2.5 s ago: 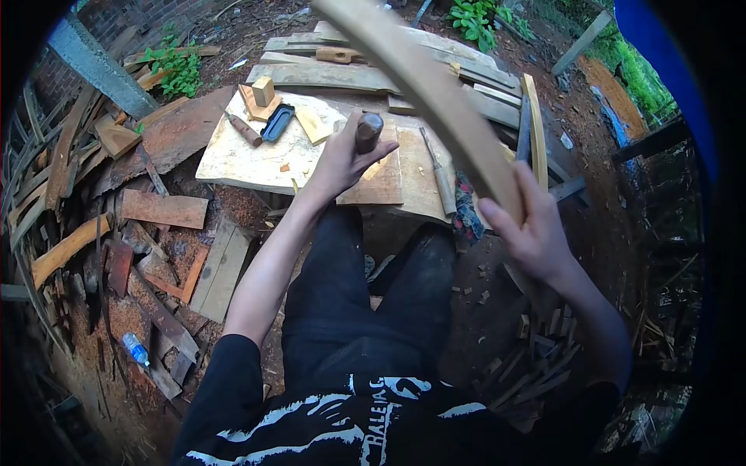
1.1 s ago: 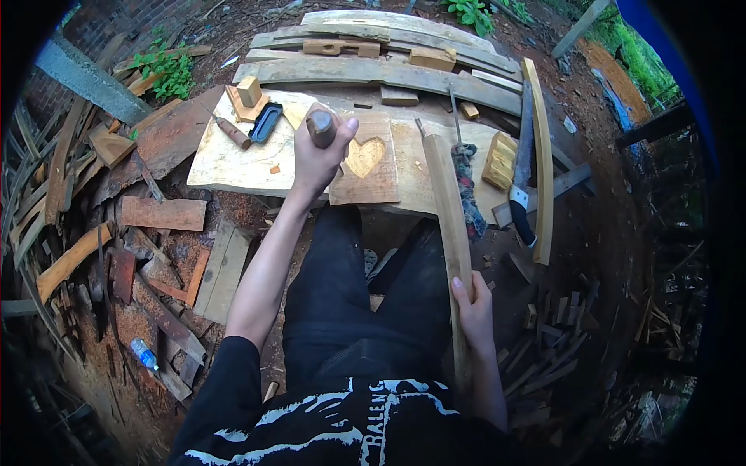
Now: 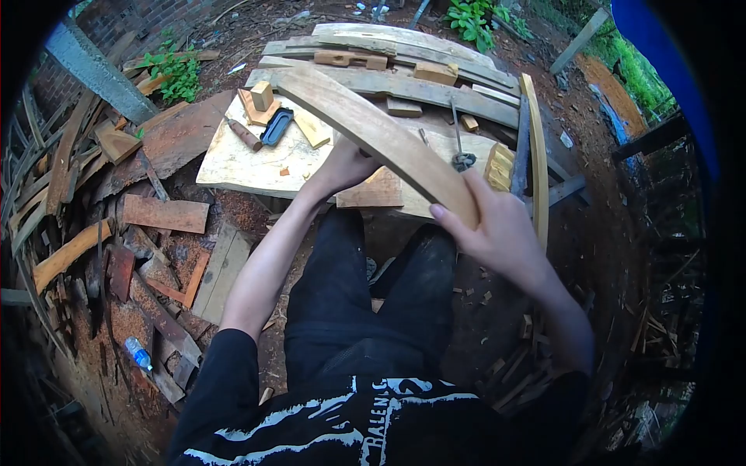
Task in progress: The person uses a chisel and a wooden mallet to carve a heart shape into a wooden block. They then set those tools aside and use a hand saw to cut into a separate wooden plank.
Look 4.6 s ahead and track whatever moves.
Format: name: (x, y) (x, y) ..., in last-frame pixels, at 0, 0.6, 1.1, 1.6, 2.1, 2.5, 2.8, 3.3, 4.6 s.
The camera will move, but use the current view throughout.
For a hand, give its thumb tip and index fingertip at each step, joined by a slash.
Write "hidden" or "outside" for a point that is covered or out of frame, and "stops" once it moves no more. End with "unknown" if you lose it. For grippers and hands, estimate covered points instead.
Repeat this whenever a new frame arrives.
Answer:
chisel with dark wooden handle: (364, 151) (366, 138) (309, 142) (332, 145) (363, 148) (365, 140) (362, 139) (360, 137) (363, 130)
long wooden stick mallet: (431, 175) (447, 170) (463, 186) (458, 177) (466, 143) (453, 160) (451, 183) (452, 177) (459, 180)
left hand: (394, 150)/(388, 132) (390, 139)/(381, 128) (337, 129)/(324, 139) (365, 140)/(345, 141) (386, 157)/(368, 135) (385, 152)/(372, 127) (385, 147)/(365, 123) (374, 151)/(359, 119) (385, 137)/(365, 115)
right hand: (441, 210)/(464, 184) (457, 196)/(475, 184) (465, 231)/(474, 219) (460, 228)/(472, 211) (459, 206)/(472, 183) (454, 216)/(474, 194) (453, 212)/(472, 193) (455, 225)/(472, 201) (464, 198)/(479, 187)

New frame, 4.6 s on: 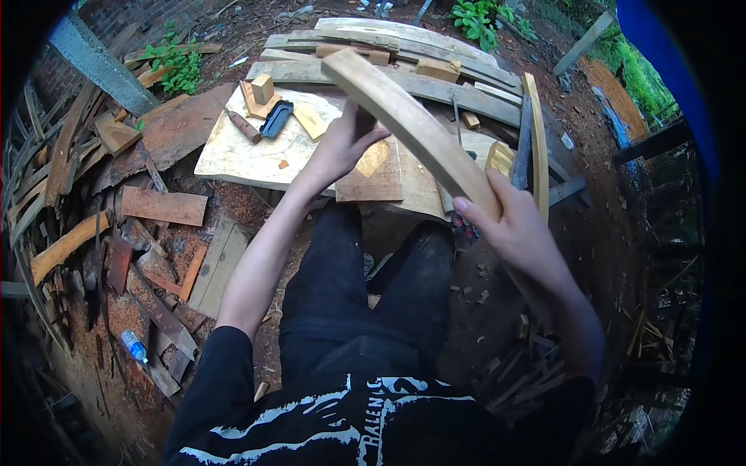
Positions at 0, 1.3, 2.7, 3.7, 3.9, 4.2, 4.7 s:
chisel with dark wooden handle: (364, 123) (330, 106) (327, 106) (345, 111) (336, 103) (329, 106) (317, 112)
long wooden stick mallet: (459, 175) (462, 173) (447, 172) (464, 114) (449, 93) (431, 80) (413, 68)
left hand: (385, 131)/(365, 109) (346, 106)/(328, 95) (344, 106)/(322, 97) (368, 120)/(339, 103) (364, 107)/(332, 96) (358, 108)/(320, 102) (351, 108)/(308, 106)
right hand: (464, 192)/(480, 183) (465, 218)/(477, 200) (448, 206)/(460, 195) (458, 158)/(473, 150) (457, 143)/(475, 144) (435, 123)/(454, 122) (416, 98)/(434, 97)

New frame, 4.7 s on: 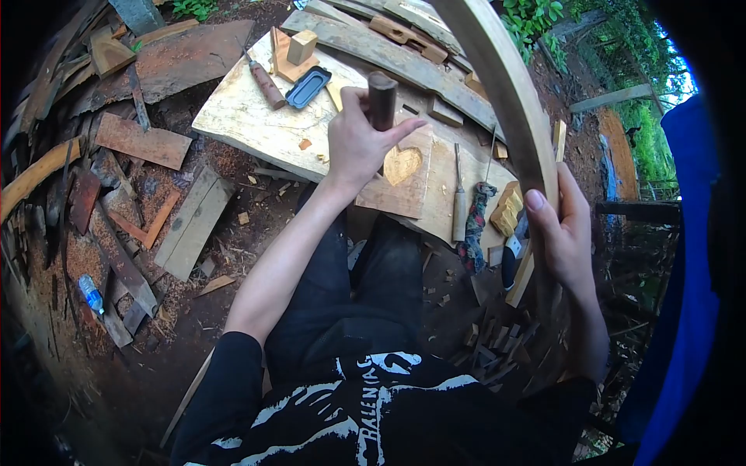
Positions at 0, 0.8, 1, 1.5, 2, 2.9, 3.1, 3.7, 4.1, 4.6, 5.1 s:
chisel with dark wooden handle: (381, 114) (385, 121) (384, 117) (380, 125) (374, 125) (368, 120) (367, 120) (365, 120) (365, 121) (396, 130) (400, 128)
long wooden stick mallet: (530, 146) (537, 209) (529, 211) (507, 261) (500, 273) (490, 273) (490, 270) (486, 270) (484, 270) (505, 254) (549, 208)
left hand: (422, 126)/(371, 102) (429, 125)/(374, 105) (424, 110)/(389, 97) (395, 104)/(386, 106) (388, 99)/(378, 104) (375, 88)/(374, 94) (375, 89)/(376, 96) (370, 90)/(374, 96) (373, 91)/(375, 95) (423, 115)/(409, 112) (433, 124)/(412, 117)
right hand: (528, 191)/(528, 179) (531, 248)/(527, 233) (521, 258)/(515, 245) (497, 287)/(487, 284) (492, 294)/(480, 293) (479, 295)/(470, 294) (478, 294)/(469, 292) (475, 293)/(465, 292) (473, 294)/(463, 292) (495, 286)/(487, 275) (539, 243)/(536, 231)

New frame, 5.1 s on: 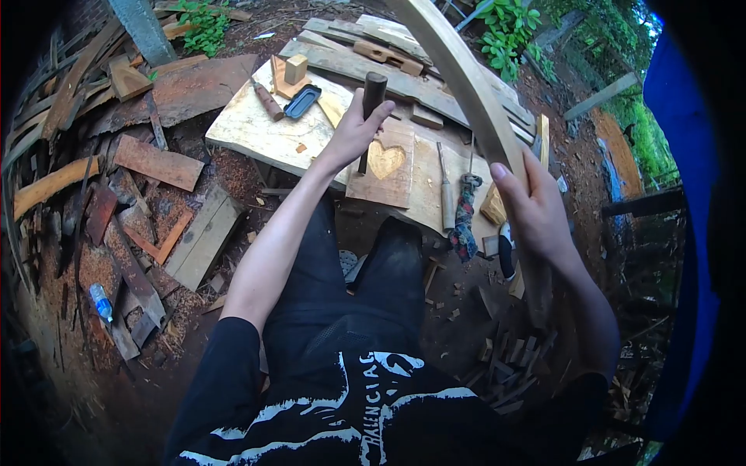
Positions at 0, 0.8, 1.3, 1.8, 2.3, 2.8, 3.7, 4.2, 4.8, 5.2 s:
chisel with dark wooden handle: (371, 114) (371, 111) (384, 118) (295, 126) (328, 123) (356, 126) (378, 129) (376, 125) (405, 138) (404, 139)
long wooden stick mallet: (499, 142) (486, 152) (500, 169) (486, 223) (431, 253) (420, 257) (422, 259) (422, 258) (488, 194) (496, 183)
left hand: (394, 104)/(381, 107) (392, 108)/(373, 104) (404, 122)/(385, 110) (275, 94)/(289, 104) (344, 102)/(340, 117) (380, 115)/(371, 128) (409, 131)/(390, 133) (406, 125)/(386, 122) (425, 151)/(412, 129) (426, 147)/(410, 132)
right hand: (493, 169)/(498, 173) (477, 176)/(490, 176) (494, 188)/(497, 192) (482, 254)/(476, 251) (425, 270)/(429, 278) (416, 272)/(421, 277) (416, 272)/(422, 278) (416, 272)/(423, 279) (497, 203)/(492, 197) (496, 202)/(504, 198)

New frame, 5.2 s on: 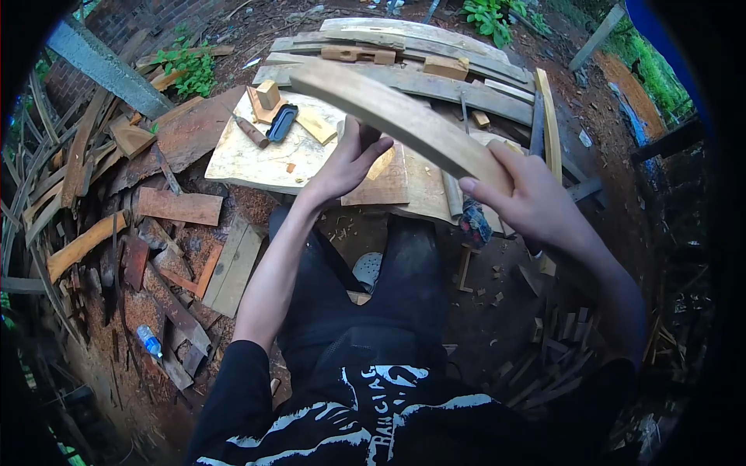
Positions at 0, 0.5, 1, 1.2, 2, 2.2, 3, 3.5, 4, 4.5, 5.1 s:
chisel with dark wooden handle: (368, 136) (354, 130) (322, 126) (295, 126) (344, 130) (350, 131) (355, 131) (378, 131) (381, 137) (369, 128) (367, 122)
long wooden stick mallet: (466, 158) (462, 156) (466, 168) (461, 190) (440, 254) (440, 253) (438, 252) (475, 154) (472, 140) (476, 130) (451, 151)
left hand: (391, 138)/(375, 126) (375, 132)/(355, 124) (333, 113)/(326, 112) (296, 109)/(301, 112) (370, 117)/(359, 133) (375, 122)/(365, 136) (384, 129)/(367, 126) (403, 144)/(388, 116) (401, 149)/(386, 128) (390, 139)/(374, 124) (382, 130)/(374, 108)
right hand: (465, 181)/(486, 172) (453, 175)/(475, 164) (458, 203)/(468, 191) (460, 224)/(466, 210) (434, 271)/(445, 275) (434, 270)/(444, 275) (432, 269)/(441, 273) (480, 200)/(478, 191) (478, 190)/(488, 182) (476, 172)/(477, 167) (459, 183)/(465, 174)

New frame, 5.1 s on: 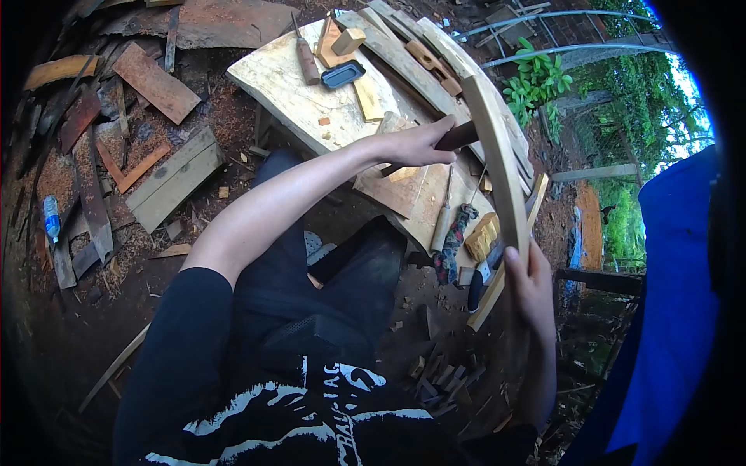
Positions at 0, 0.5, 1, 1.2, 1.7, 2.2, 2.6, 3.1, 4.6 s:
chisel with dark wooden handle: (445, 143) (437, 121) (446, 128) (448, 133) (451, 147) (448, 151) (448, 154) (447, 164) (430, 111)
long wooden stick mallet: (513, 221) (534, 236) (512, 248) (511, 250) (507, 250) (502, 254) (512, 251) (531, 246) (494, 265)
left hand: (457, 160)/(456, 136) (464, 133)/(460, 110) (462, 144)/(471, 120) (461, 149)/(470, 129) (465, 164)/(469, 149) (463, 170)/(471, 151) (459, 173)/(468, 154) (457, 186)/(471, 162) (465, 125)/(447, 105)
right hand: (511, 248)/(507, 240) (531, 257)/(517, 261) (505, 276)/(496, 273) (503, 276)/(493, 276) (499, 275)/(488, 276) (495, 277)/(485, 279) (504, 278)/(494, 279) (513, 277)/(513, 271) (476, 295)/(479, 292)

